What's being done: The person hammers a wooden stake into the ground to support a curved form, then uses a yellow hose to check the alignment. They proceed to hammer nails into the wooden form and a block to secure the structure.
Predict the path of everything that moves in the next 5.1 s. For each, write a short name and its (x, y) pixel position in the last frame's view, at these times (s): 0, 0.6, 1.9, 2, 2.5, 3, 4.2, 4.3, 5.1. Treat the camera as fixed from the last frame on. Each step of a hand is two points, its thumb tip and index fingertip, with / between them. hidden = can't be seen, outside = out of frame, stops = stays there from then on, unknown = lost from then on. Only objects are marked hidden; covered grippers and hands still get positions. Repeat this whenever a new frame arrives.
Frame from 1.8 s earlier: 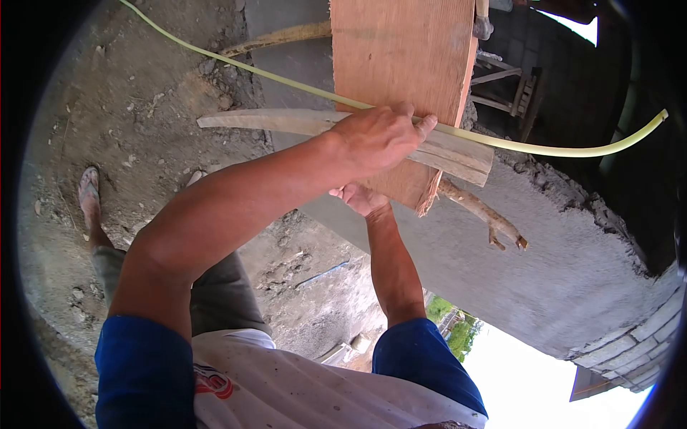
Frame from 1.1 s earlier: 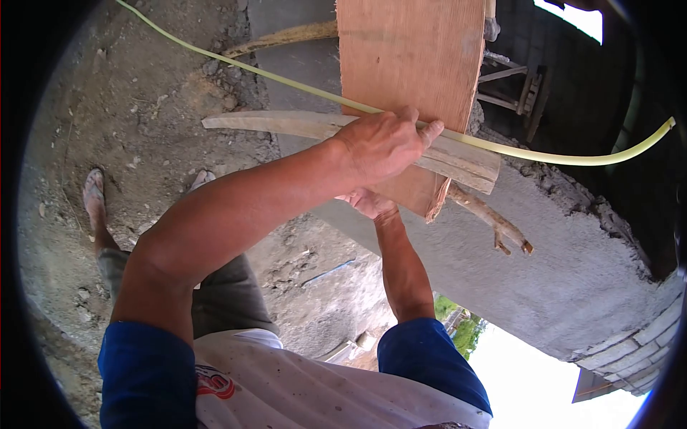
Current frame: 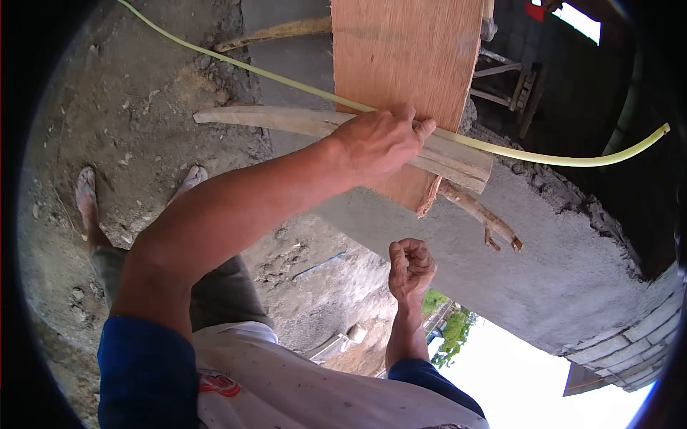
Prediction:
yellow hose: (352, 104) (351, 105) (394, 109) (391, 108) (347, 48) (456, 79) (434, 286) stops
claw hammer with wooden handle: (488, 17) (488, 17) (488, 17) (488, 17) (488, 17) (488, 17) (235, 115) (249, 131) (229, 166)
left hand: (389, 145)/(423, 117) (393, 141)/(427, 118) (407, 142)/(446, 127) (407, 142)/(444, 124) (502, 208)/(513, 200) (602, 395)/(613, 362) (247, 89)/(267, 80) (269, 110)/(281, 101) (287, 121)/(295, 108)
right hand: (392, 248)/(398, 241) (422, 156)/(434, 148) (412, 150)/(443, 167) (412, 149)/(444, 166) (409, 151)/(447, 164) (407, 147)/(440, 161) (403, 148)/(442, 162) stops

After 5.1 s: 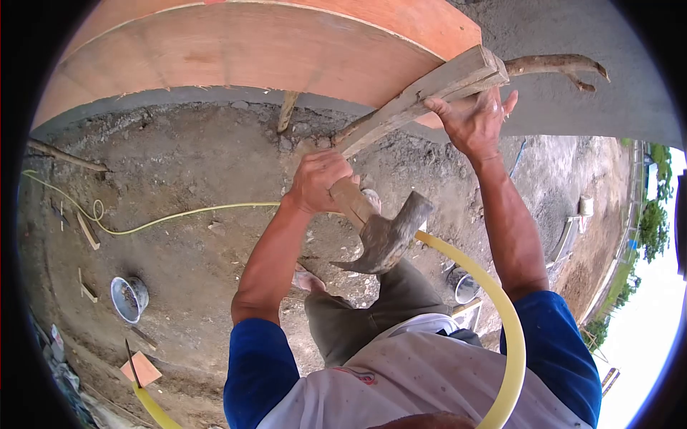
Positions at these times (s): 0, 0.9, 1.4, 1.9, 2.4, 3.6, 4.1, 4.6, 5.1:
claw hammer with wooden handle: (360, 209) (362, 220) (375, 131) (356, 201) (357, 146) outside outside outside outside
left hand: (351, 176)/(346, 167) (354, 192)/(347, 182) (352, 149)/(347, 146) (359, 166)/(355, 149) (347, 181)/(341, 166) outside outside outside (143, 427)/outside

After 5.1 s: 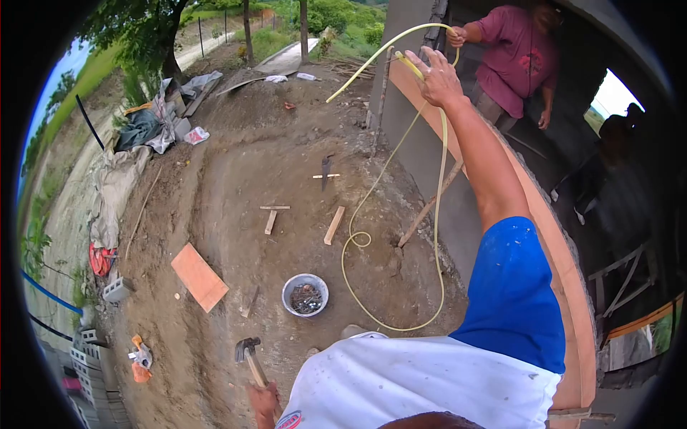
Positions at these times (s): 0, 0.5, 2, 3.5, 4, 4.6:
yellow hose: (444, 145) (410, 106) (377, 286) (337, 302) (335, 312) (333, 310)
claw hammer with wooden handle: (257, 371) (291, 366) (250, 266) (251, 271) (278, 262) (281, 261)
left hand: (274, 381)/(275, 391) (299, 378)/(302, 383) (248, 247)/(262, 255) (263, 296)/(280, 285) (295, 266)/(305, 272) (297, 254)/(307, 268)
right hand: (423, 75)/(407, 51) (385, 46)/(376, 29) (414, 214)/(354, 186) (292, 258)/(272, 229) (287, 271)/(293, 214) (296, 252)/(303, 211)

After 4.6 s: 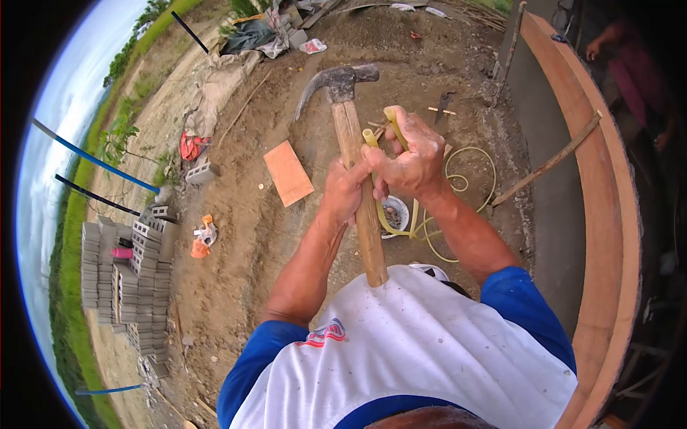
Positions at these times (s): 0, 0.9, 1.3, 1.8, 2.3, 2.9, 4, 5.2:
yellow hose: (395, 230) (420, 176) (359, 210) (234, 334) (113, 318) (120, 253) (88, 235) (75, 199)
claw hammer with wooden handle: (353, 156) (379, 155) (103, 250) outside outside (121, 340) (80, 231) hidden
left hand: (372, 152)/(380, 171) (370, 128)/(382, 120) (64, 229)/(69, 235) outside outside (113, 348)/(114, 346) (65, 238)/(67, 234) (96, 262)/(97, 263)
right hand: (370, 149)/(389, 109) (366, 127)/(360, 86) (444, 214)/(446, 215) (436, 89)/(444, 93) (58, 155)/(58, 146) (113, 179)/(107, 178) (94, 223)/(99, 224) (61, 190)/(63, 190)

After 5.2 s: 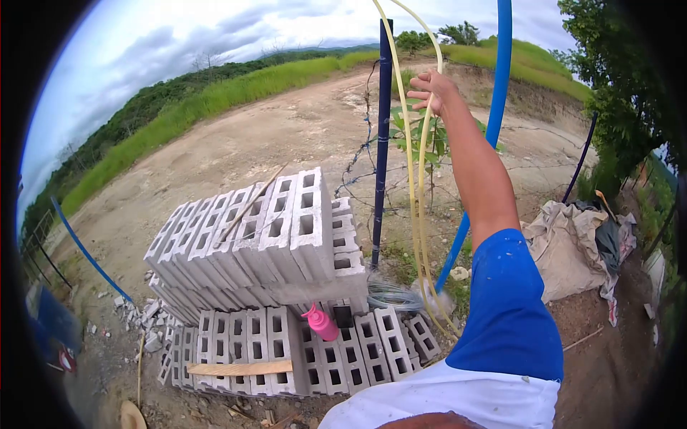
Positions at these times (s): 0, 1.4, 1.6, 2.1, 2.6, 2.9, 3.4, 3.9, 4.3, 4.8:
yellow hose: (419, 161) (348, 213) (347, 248) (296, 301) (388, 253) (428, 150) (420, 114) hidden hidden hidden
claw hammer with wooden handle: hidden (318, 185) (335, 221) (281, 230) (308, 144) (296, 172) (300, 321) (290, 414) outside outside
left hand: (300, 400)/(299, 405) (337, 181)/(318, 173) (346, 194)/(338, 192) (265, 194)/(244, 142) (326, 156)/(314, 123) (332, 177)/(299, 145) (326, 327)/(303, 311) (313, 422)/(303, 417) outside outside
right hand: (428, 70)/(421, 78) (345, 221)/(344, 206) (361, 263)/(367, 229) (364, 218)/(367, 220) (373, 272)/(361, 288) (421, 147)/(418, 159) (417, 118)/(422, 127) (387, 265)/(393, 259) (336, 405)/(339, 402) outside

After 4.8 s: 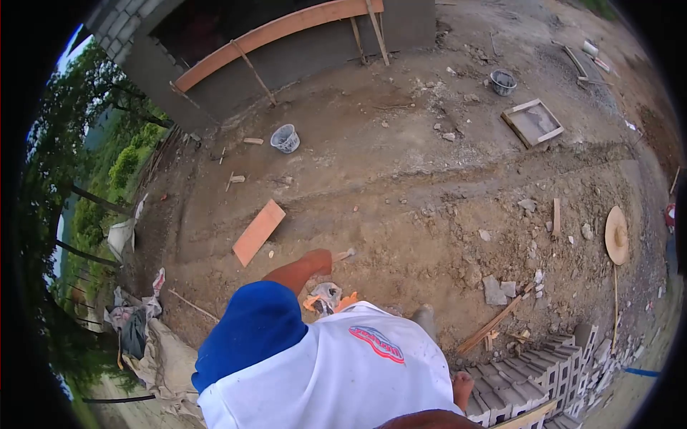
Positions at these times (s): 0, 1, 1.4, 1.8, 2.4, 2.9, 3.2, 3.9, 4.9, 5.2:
claw hammer with wooden handle: (337, 257) (287, 189) (275, 172) (283, 139) (263, 125) (287, 127) (277, 124) (262, 89) (257, 71) (264, 63)
gray bucket of nails: (284, 138) (284, 138) (284, 138) (284, 138) (284, 138) (285, 138) (283, 125) outside (307, 3) (301, 1)
left hand: (319, 270)/(320, 269) (314, 263)/(307, 268) (280, 176)/(277, 183) (290, 137)/(289, 142) (268, 121)/(267, 123) (290, 123)/(289, 123) (281, 119)/(280, 120) (266, 88)/(264, 91) (259, 71)/(256, 73) (266, 63)/(263, 65)
right hand: (458, 372)/(456, 373) (335, 117)/(338, 112) (418, 139)/(423, 138) (376, 99)/(375, 98) (293, 92)/(297, 93) (291, 130)/(294, 132) (290, 117)/(292, 119) outside outside outside

